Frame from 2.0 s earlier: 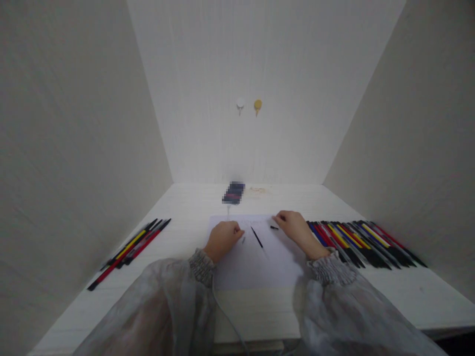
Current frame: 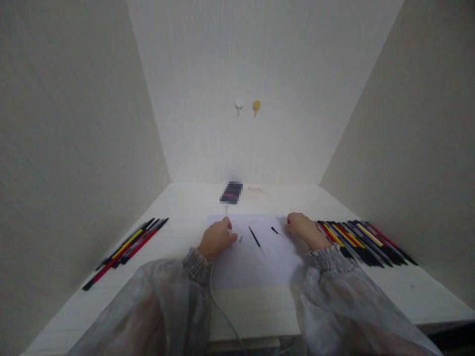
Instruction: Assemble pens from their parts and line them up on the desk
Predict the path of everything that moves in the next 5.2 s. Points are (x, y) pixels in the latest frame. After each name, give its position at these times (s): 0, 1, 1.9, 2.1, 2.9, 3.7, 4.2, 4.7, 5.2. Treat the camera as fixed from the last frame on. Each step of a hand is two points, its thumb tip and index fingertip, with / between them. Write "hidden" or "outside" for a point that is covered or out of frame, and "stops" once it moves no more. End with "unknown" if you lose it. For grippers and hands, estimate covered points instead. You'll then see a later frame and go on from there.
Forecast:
black ink refill: (256, 239) (256, 239) (252, 239) (251, 239) (247, 235) (246, 236) (247, 235) (247, 229) (246, 234)
clear pen grip section: (230, 231) hidden hidden hidden (231, 232) hidden hidden hidden (233, 212)
small metal spring: (241, 239) (241, 239) (240, 238) (239, 237) (233, 214) (240, 221) (244, 223) (244, 215) (241, 219)
left hand: (234, 236)/(230, 229) (232, 219)/(229, 222) (245, 242)/(238, 236) (243, 240)/(239, 237) (231, 212)/(233, 211) (237, 216)/(239, 218) (244, 220)/(246, 220) (239, 235)/(230, 236) (230, 207)/(232, 213)
right hand: (292, 226)/(291, 224) (282, 224)/(281, 227) (253, 241)/(256, 240) (256, 240)/(258, 241) (249, 241)/(250, 238) (246, 240)/(248, 238) (244, 238)/(246, 238) (245, 235)/(248, 235) (245, 241)/(246, 240)

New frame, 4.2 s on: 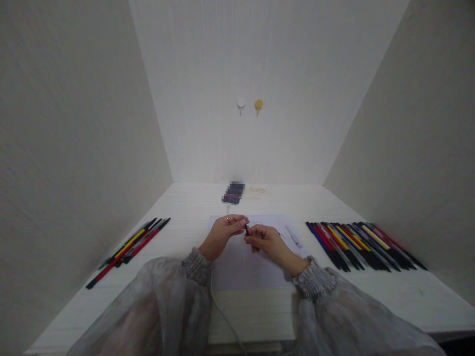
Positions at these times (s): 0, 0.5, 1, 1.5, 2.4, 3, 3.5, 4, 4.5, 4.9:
black ink refill: (248, 235) (248, 230) (248, 235) (248, 234) (259, 232) (249, 217) (242, 216) (238, 217) (238, 219) (239, 221)
clear pen grip section: hidden hidden (234, 212) (235, 214) (245, 234) (246, 227) (242, 229) (237, 227) stops
left hand: (245, 220)/(247, 221) (240, 235)/(231, 236) (231, 207)/(233, 213) (233, 209)/(234, 212) (253, 239)/(250, 232) (250, 229)/(249, 228) (246, 226)/(246, 222) (243, 230)/(243, 224) (247, 231)/(246, 228) (249, 232)/(248, 231)
right hand: (246, 239)/(247, 238) (247, 236)/(249, 236) (246, 241)/(247, 241) (247, 239)/(247, 242) (263, 223)/(260, 222) (287, 210)/(288, 214) (292, 227)/(290, 228) (296, 232)/(295, 230) (287, 235)/(287, 236) (283, 226)/(280, 224)

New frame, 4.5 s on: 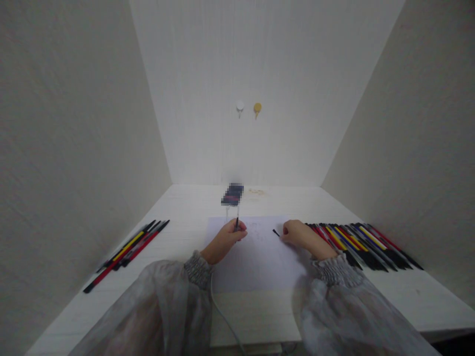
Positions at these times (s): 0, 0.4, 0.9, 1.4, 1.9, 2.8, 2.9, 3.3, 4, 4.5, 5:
small black pen plunger: (275, 232) (275, 232) (275, 232) (264, 229) (251, 233) (251, 232) (251, 233) (250, 233) (250, 233) (250, 229) (249, 229)
right hand: (286, 237)/(286, 237) (282, 228)/(279, 225) (281, 231)/(277, 232) (269, 231)/(266, 231) (253, 234)/(251, 234) (251, 236)/(250, 235) (249, 237)/(250, 234) (250, 236)/(251, 236) (252, 233)/(252, 235) (269, 217)/(268, 224) (285, 232)/(286, 232)

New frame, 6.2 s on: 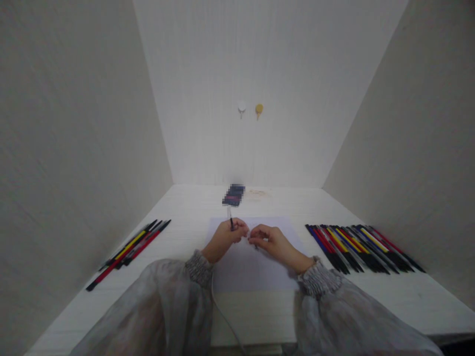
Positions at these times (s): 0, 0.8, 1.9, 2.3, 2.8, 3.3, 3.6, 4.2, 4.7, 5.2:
black ink refill: (232, 222) (243, 223) (248, 234) (248, 235) (245, 233) (244, 229) (244, 229) (248, 227) (251, 223) (256, 218)
clear pen barrel with clip: (261, 241) (267, 219) (259, 235) (259, 235) (258, 233) (257, 228) (257, 228) (262, 228) (267, 225) (271, 217)
clear pen grip section: hidden (234, 226) (239, 233) (239, 234) (237, 232) (235, 229) (236, 229) (236, 225) (239, 219) (244, 220)
left hand: (248, 228)/(246, 230) (245, 226)/(242, 225) (243, 235)/(244, 222) (243, 236)/(247, 227) (240, 234)/(242, 226) (239, 232)/(241, 224) (239, 233)/(241, 225) (240, 230)/(240, 218) (233, 216)/(233, 217) (238, 221)/(236, 219)
right hand: (251, 240)/(251, 239) (265, 221)/(262, 218) (254, 235)/(250, 233) (255, 232)/(251, 232) (257, 232)/(255, 233) (258, 233)/(255, 223) (257, 235)/(255, 223) (260, 230)/(257, 227) (265, 225)/(262, 224) (273, 218)/(270, 215)

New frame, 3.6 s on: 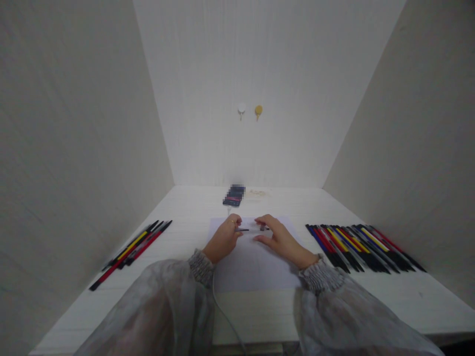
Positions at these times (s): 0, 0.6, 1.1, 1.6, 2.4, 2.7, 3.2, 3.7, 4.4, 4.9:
black ink refill: (245, 229) (249, 227) (252, 223) (257, 218) hidden hidden hidden hidden hidden hidden
clear pen barrel with clip: (258, 228) (263, 228) (268, 225) (271, 217) (289, 222) (285, 226) (284, 227) (285, 229) (287, 225) (286, 219)
clear pen grip section: (237, 229) (238, 225) (240, 220) (245, 220) (272, 241) (268, 245) (267, 246) (267, 245) (271, 243) (268, 216)
left hand: (240, 233)/(242, 226) (241, 230)/(241, 218) (234, 216)/(234, 217) (239, 221)/(237, 219) (260, 252)/(259, 251) (263, 257)/(259, 259) (265, 267)/(258, 260) (264, 267)/(255, 259) (262, 263)/(252, 259) (261, 260)/(254, 258)
right hand: (258, 235)/(256, 223) (261, 230)/(258, 227) (266, 225)/(262, 224) (273, 218)/(271, 216) (298, 207)/(290, 214) (292, 212)/(285, 214) (292, 214)/(286, 214) (293, 214)/(288, 214) (297, 210)/(289, 214) (294, 208)/(285, 215)

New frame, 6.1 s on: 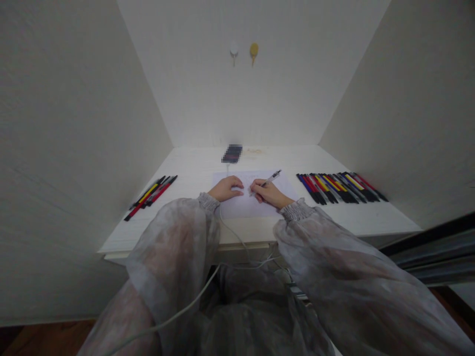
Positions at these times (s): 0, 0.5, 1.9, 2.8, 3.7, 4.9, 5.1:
clear pen barrel with clip: (272, 177) (282, 171) (277, 172) (267, 179) (266, 177) stops
clear pen grip section: (255, 191) (260, 183) (253, 185) (251, 193) (253, 194) (252, 191) (254, 189)
right hand: (253, 187)/(253, 192) (265, 166)/(259, 172) (264, 167)/(256, 179) (249, 189)/(250, 196) (252, 190)/(252, 197) (251, 187)/(254, 191) (253, 186)/(256, 191)

